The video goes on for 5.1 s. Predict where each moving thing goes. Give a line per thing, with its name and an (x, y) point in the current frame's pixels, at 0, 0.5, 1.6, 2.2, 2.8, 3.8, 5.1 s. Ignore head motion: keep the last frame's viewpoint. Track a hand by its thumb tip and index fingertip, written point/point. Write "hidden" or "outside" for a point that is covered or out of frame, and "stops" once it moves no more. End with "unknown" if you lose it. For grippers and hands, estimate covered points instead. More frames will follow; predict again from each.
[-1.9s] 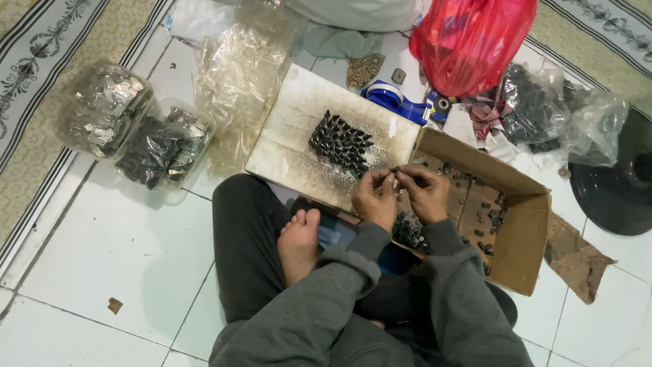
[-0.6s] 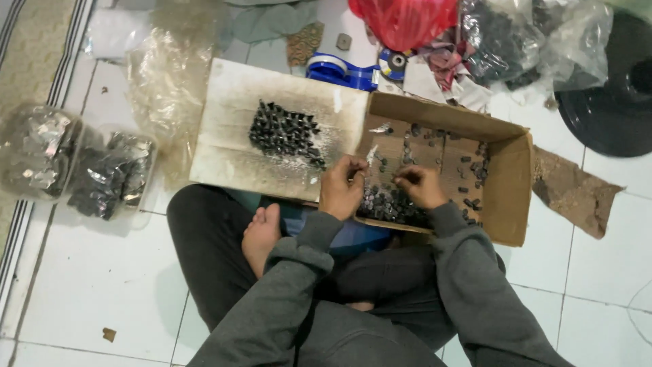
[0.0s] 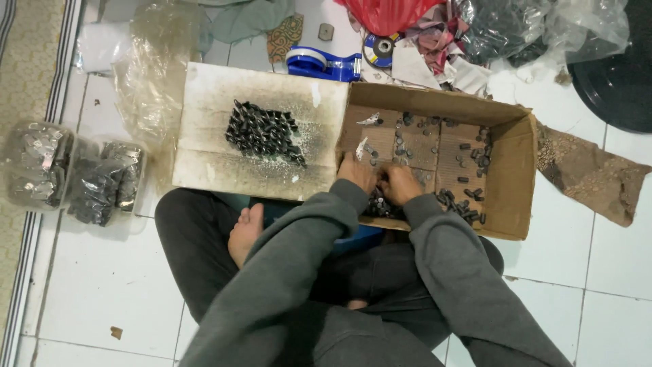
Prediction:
small black plastic part: hidden (386, 179) (376, 179) (358, 183) (356, 179) (359, 176) hidden
left hand: (359, 176)/(358, 182) (365, 178)/(360, 177) (343, 182)/(346, 171) (346, 181)/(343, 174) (348, 185)/(346, 178) (354, 184)/(351, 176) (333, 167)/(328, 153)
right hand: (382, 183)/(380, 179) (388, 181)/(390, 177) (383, 185)/(385, 177) (365, 186)/(369, 178) (360, 187)/(363, 178) (366, 181)/(366, 174) (351, 126)/(351, 113)

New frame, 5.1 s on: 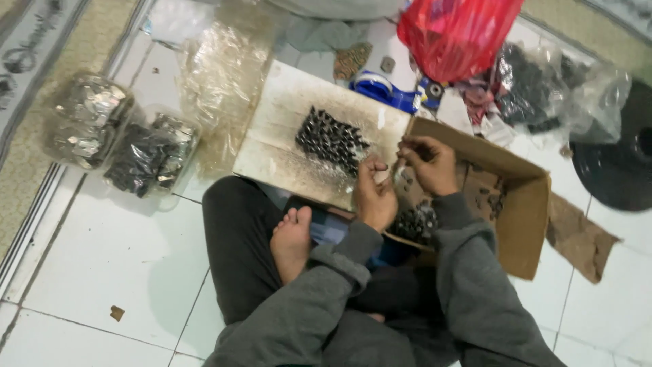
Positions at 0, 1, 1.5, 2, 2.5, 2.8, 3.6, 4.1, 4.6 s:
small black plastic part: hidden hidden (414, 213) (433, 198) (429, 201) (418, 196) (411, 202) (415, 198) (415, 197)
left hand: (384, 183)/(384, 169) (400, 198)/(399, 201) (399, 219)/(391, 227) (425, 198)/(436, 192) (410, 191)/(406, 188) (400, 197)/(402, 186) (408, 206)/(407, 195) (410, 205)/(408, 194) (411, 202)/(407, 191)
right hand: (401, 151)/(403, 140) (415, 221)/(411, 215) (415, 216)/(414, 212) (438, 202)/(441, 197) (433, 206)/(440, 203) (424, 205)/(430, 200) (416, 211)/(415, 207) (422, 209)/(424, 199) (419, 204)/(422, 197)

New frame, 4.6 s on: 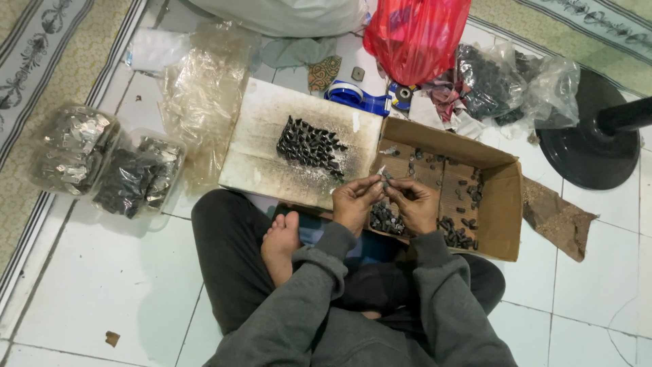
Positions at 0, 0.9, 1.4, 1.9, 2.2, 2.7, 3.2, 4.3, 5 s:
small black plastic part: (384, 180) (341, 151) (342, 150) hidden hidden hidden hidden hidden hidden
small black plastic part: hidden hidden hidden hidden hidden hidden hidden (388, 171) (373, 175)
left hand: (380, 185)/(376, 177) (342, 181)/(340, 167) (344, 180)/(340, 164) (379, 196)/(383, 193) (384, 215)/(385, 221) (373, 206)/(372, 210) (381, 187)/(379, 187) (369, 172)/(364, 173) (364, 178)/(360, 172)
right hand: (389, 187)/(391, 180) (352, 156)/(352, 154) (356, 157)/(354, 161) (400, 182)/(401, 180) (385, 196)/(381, 193) (393, 190)/(392, 186) (389, 208)/(387, 204) (391, 175)/(395, 171) (379, 177)/(381, 171)

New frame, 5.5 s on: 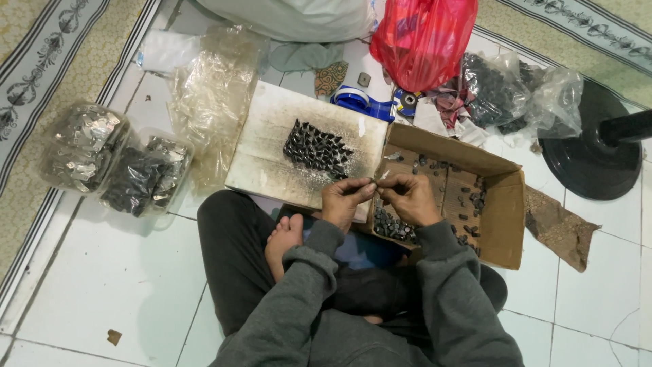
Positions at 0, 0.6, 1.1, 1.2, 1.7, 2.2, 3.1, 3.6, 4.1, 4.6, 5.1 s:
left hand: (373, 187)/(367, 180) (369, 184)/(364, 178) (372, 183)/(366, 177) (373, 183)/(366, 177) (370, 183)/(365, 178) (365, 187)/(363, 182) (359, 188)/(353, 172) (388, 201)/(394, 192) (377, 212)/(376, 218) (371, 213)/(370, 219) (380, 206)/(377, 209)
right hand: (384, 193)/(379, 184) (383, 181)/(382, 183) (384, 179)/(381, 181) (384, 179)/(381, 181) (383, 179)/(379, 181) (373, 178)/(373, 174) (368, 161)/(366, 147) (411, 208)/(412, 203) (394, 217)/(392, 212) (397, 217)/(403, 214) (405, 205)/(406, 205)

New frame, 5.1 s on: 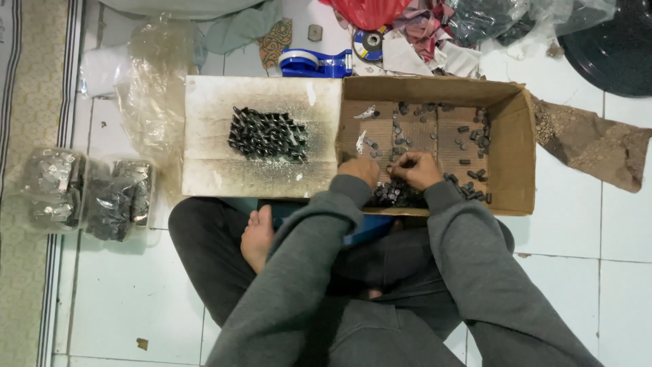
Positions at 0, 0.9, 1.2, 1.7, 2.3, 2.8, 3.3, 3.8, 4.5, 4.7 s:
small black plastic part: (390, 168) (395, 163) (392, 172) (356, 173) (345, 176) (347, 180) (349, 179) (326, 155) hidden hidden
left hand: (364, 177)/(363, 180) (380, 167)/(375, 156) (363, 172)/(366, 167) (342, 180)/(340, 169) (339, 183)/(329, 169) (342, 182)/(333, 171) (342, 186)/(333, 184) (329, 186)/(325, 177) (336, 193)/(341, 189) (336, 181)/(343, 176)
right hand: (393, 169)/(395, 169) (398, 163)/(402, 162) (391, 172)/(406, 174) (359, 177)/(362, 170) (353, 180)/(351, 175) (357, 184)/(350, 180) (354, 183)/(356, 177) (334, 167)/(328, 150) (424, 155)/(426, 148) (435, 168)/(439, 163)

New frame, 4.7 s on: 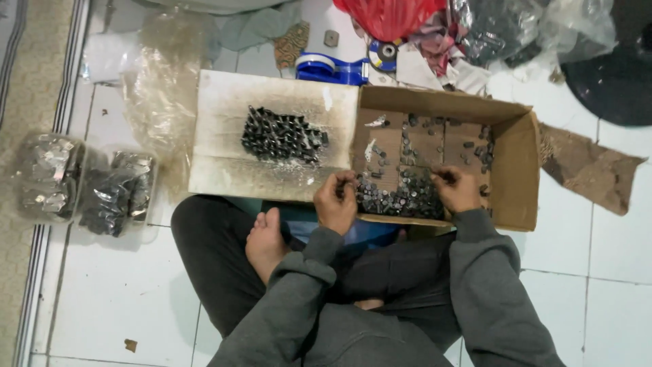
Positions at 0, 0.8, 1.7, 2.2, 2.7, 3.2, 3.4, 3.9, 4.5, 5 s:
small black plastic part: hidden hidden hidden (401, 184) (375, 190) (374, 193) (375, 198) (364, 185) (337, 172) hidden
left hand: (345, 183)/(353, 178) (375, 198)/(373, 206) (384, 175)/(385, 163) (378, 192)/(377, 179) (370, 198)/(364, 188) (371, 198)/(366, 189) (372, 202)/(368, 192) (361, 193)/(353, 186) (340, 193)/(337, 190) (340, 194)/(334, 193)
right hand: (436, 177)/(439, 173) (395, 203)/(390, 195) (396, 207)/(393, 199) (404, 187)/(405, 180) (385, 192)/(386, 187) (383, 197)/(384, 192) (382, 201)/(381, 196) (369, 190)/(367, 184) (342, 177)/(340, 169) (364, 169)/(361, 154)

